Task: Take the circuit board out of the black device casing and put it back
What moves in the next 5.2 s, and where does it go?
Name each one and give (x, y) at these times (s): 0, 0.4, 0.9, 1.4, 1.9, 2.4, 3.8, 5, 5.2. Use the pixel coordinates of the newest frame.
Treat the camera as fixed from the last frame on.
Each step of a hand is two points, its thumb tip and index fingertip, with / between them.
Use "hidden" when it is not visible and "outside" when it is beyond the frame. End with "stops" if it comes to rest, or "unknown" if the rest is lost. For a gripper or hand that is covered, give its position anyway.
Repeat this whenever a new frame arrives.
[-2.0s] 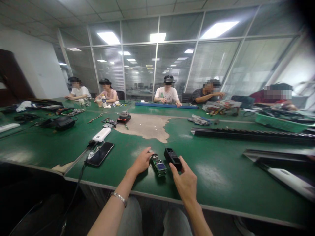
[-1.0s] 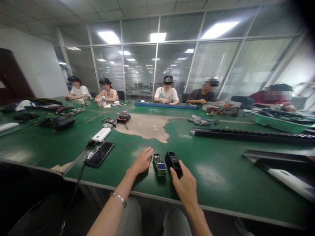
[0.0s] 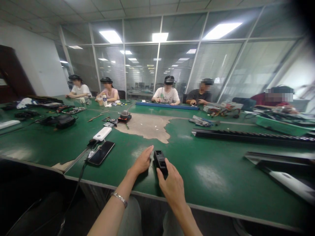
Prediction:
black device casing: (160, 163) (162, 166) (158, 164) (159, 159) (174, 163) (174, 165) (157, 161) (172, 156) (174, 162)
right hand: (160, 169)/(165, 159) (160, 173)/(168, 161) (155, 167)/(163, 160) (157, 163)/(166, 157) (172, 168)/(181, 161) (171, 170)/(181, 162) (156, 167)/(163, 158) (171, 162)/(180, 154) (173, 167)/(181, 160)

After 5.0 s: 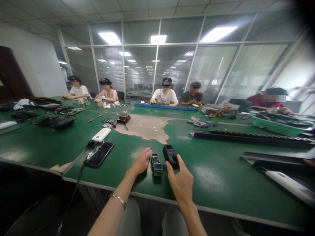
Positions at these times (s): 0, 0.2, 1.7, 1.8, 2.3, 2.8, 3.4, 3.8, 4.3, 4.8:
black device casing: (171, 157) (173, 163) (157, 159) (156, 160) (156, 165) (157, 166) (169, 155) (171, 166) (171, 167) (165, 160)
right hand: (169, 163)/(178, 155) (171, 168)/(180, 160) (156, 163)/(163, 155) (155, 164)/(162, 156) (156, 171)/(162, 162) (156, 171)/(163, 164) (168, 162)/(177, 154) (170, 170)/(178, 164) (169, 172)/(180, 162) (165, 164)/(173, 156)

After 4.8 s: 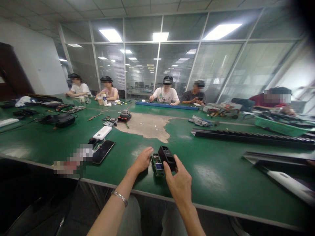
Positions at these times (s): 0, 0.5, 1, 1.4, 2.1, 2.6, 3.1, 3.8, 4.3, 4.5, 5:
black device casing: (167, 159) (160, 161) (158, 167) (158, 164) (173, 157) (173, 165) (173, 166) (162, 158) (158, 161) (158, 164) (158, 164)
right hand: (166, 163)/(175, 155) (158, 166)/(165, 158) (157, 173)/(164, 164) (156, 171)/(164, 161) (169, 164)/(180, 155) (172, 171)/(179, 162) (172, 171)/(182, 161) (160, 161)/(167, 154) (157, 166)/(163, 159) (157, 169)/(163, 161) (156, 170)/(164, 161)

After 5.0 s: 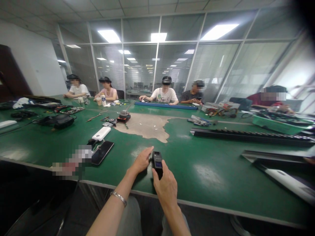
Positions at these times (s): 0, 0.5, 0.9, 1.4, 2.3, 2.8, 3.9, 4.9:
black device casing: (157, 164) (170, 158) (172, 165) (171, 165) (156, 160) (157, 164) (175, 164) (176, 165)
right hand: (156, 170)/(163, 161) (169, 165)/(177, 156) (171, 170)/(178, 162) (169, 171)/(179, 161) (156, 163)/(163, 156) (156, 170)/(162, 162) (174, 169)/(182, 163) (175, 169)/(182, 162)

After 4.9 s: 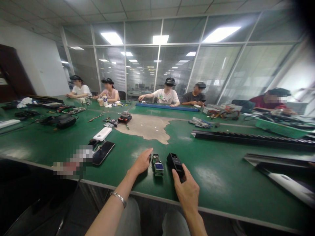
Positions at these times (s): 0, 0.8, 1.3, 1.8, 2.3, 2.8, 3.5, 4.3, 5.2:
black device casing: (176, 167) (158, 162) (157, 166) (158, 163) (176, 163) (176, 166) (174, 165) (157, 165) (158, 164)
right hand: (175, 170)/(183, 164) (157, 167)/(164, 159) (154, 172)/(164, 161) (156, 168)/(163, 160) (175, 168)/(182, 161) (175, 170)/(182, 163) (173, 168)/(180, 161) (157, 168)/(162, 160) (157, 169)/(164, 160)

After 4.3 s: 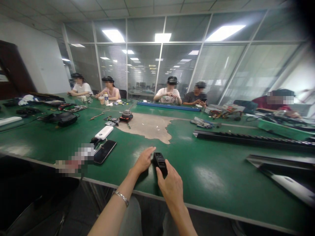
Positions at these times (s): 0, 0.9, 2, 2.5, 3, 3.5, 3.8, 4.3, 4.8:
black device casing: (160, 165) (161, 164) (177, 167) (176, 167) (165, 159) (160, 164) (160, 166) (160, 167) (167, 156)
left hand: (151, 155)/(157, 149) (150, 156)/(156, 149) (153, 157)/(158, 156) (154, 157)/(158, 157) (151, 156)/(156, 149) (151, 155)/(157, 149) (152, 156)/(158, 150) (151, 156)/(157, 149) (151, 156)/(156, 149)
right hand: (160, 168)/(165, 160) (160, 169)/(167, 160) (176, 172)/(184, 163) (175, 171)/(182, 163) (164, 163)/(170, 155) (160, 168)/(164, 160) (158, 172)/(166, 161) (157, 171)/(166, 161) (167, 162)/(174, 153)

